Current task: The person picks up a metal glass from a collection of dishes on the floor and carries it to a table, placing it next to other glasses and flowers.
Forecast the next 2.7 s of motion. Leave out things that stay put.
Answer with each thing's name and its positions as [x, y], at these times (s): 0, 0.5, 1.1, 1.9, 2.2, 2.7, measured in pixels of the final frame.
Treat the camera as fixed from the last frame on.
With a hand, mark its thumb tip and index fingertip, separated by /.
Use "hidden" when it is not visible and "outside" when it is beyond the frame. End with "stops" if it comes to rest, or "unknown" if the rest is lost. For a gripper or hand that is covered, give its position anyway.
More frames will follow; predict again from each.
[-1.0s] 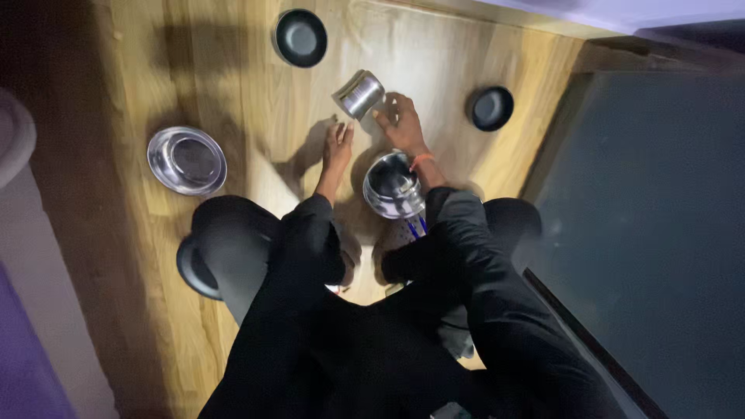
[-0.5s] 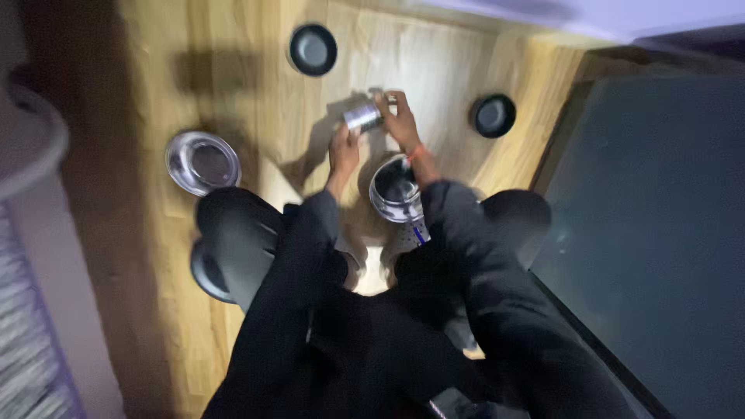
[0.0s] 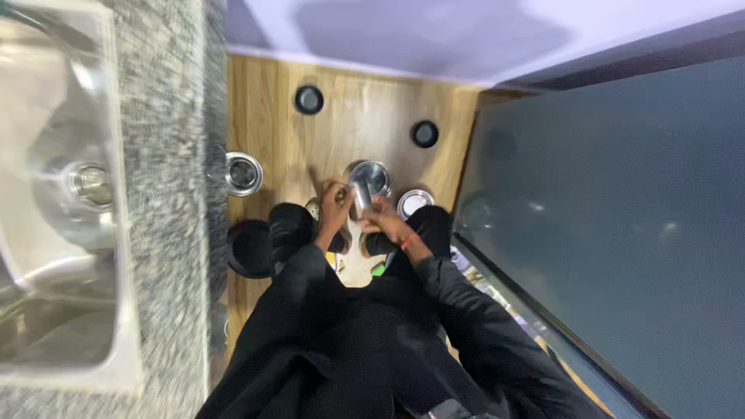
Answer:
steel drinking glass: [361, 199] [410, 270] [442, 304] [436, 388] [411, 402] outside
left hand: [353, 189]/[344, 187] [422, 290]/[414, 245] [440, 336]/[460, 294] outside/[459, 398] outside outside
right hand: [361, 211]/[363, 200] [402, 302]/[398, 284] [405, 332]/[412, 302] [392, 380]/[431, 374] [371, 384]/[390, 373] outside

